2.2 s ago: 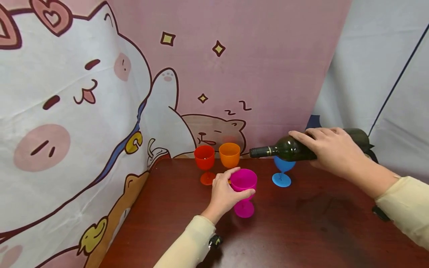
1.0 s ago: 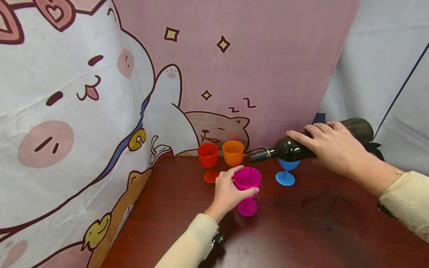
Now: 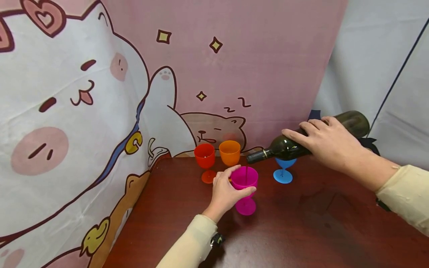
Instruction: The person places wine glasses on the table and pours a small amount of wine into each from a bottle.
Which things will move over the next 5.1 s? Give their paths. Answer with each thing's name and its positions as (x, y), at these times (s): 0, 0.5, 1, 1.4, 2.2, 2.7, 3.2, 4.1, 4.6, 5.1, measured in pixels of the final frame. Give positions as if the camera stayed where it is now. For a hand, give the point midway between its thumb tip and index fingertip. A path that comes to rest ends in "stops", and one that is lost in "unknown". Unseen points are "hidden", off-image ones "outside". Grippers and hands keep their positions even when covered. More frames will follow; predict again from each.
dark green wine bottle: (308, 139) (307, 139) (307, 139) (304, 140) (283, 171) (345, 174) (385, 185) (380, 187) stops
magenta plastic wine glass: (245, 188) (245, 187) (245, 187) (244, 187) (243, 187) (243, 186) (245, 186) (246, 184) (259, 169) (259, 158)
left hand: (252, 177) (252, 176) (252, 176) (252, 176) (251, 176) (251, 176) (251, 176) (252, 174) (265, 161) (264, 150)
right hand: (302, 142) (302, 142) (301, 142) (298, 144) (285, 172) (343, 171) (383, 181) stops

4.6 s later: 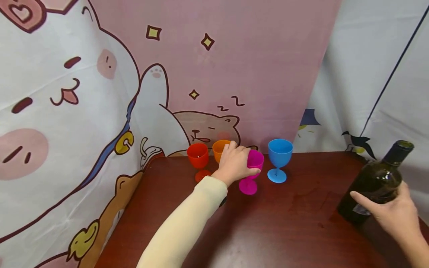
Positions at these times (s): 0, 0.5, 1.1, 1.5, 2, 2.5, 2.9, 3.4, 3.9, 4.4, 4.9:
dark green wine bottle: (373, 188) (373, 188) (374, 188) (373, 188) (373, 188) (373, 187) (373, 186) (362, 173) (321, 147) (305, 136) (301, 134)
magenta plastic wine glass: (251, 170) (252, 159) (247, 158) stops
blue plastic wine glass: (280, 159) (280, 159) (283, 159) (283, 159) (286, 170) (238, 187) (228, 192) stops
left hand: (259, 161) (258, 150) (291, 146) (289, 147) (291, 161) (244, 179) (238, 180) (242, 179) stops
right hand: (376, 183) (374, 184) (376, 186) (376, 186) (373, 185) (372, 182) (370, 179) (363, 168) (322, 146) (297, 139) (292, 136)

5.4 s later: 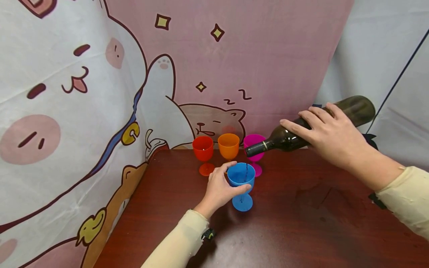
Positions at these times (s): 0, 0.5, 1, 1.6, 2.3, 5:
dark green wine bottle: (311, 128) (308, 131) (300, 134) (294, 131) (300, 139) (394, 185)
right hand: (300, 129) (298, 132) (287, 137) (275, 144) (281, 145) (408, 172)

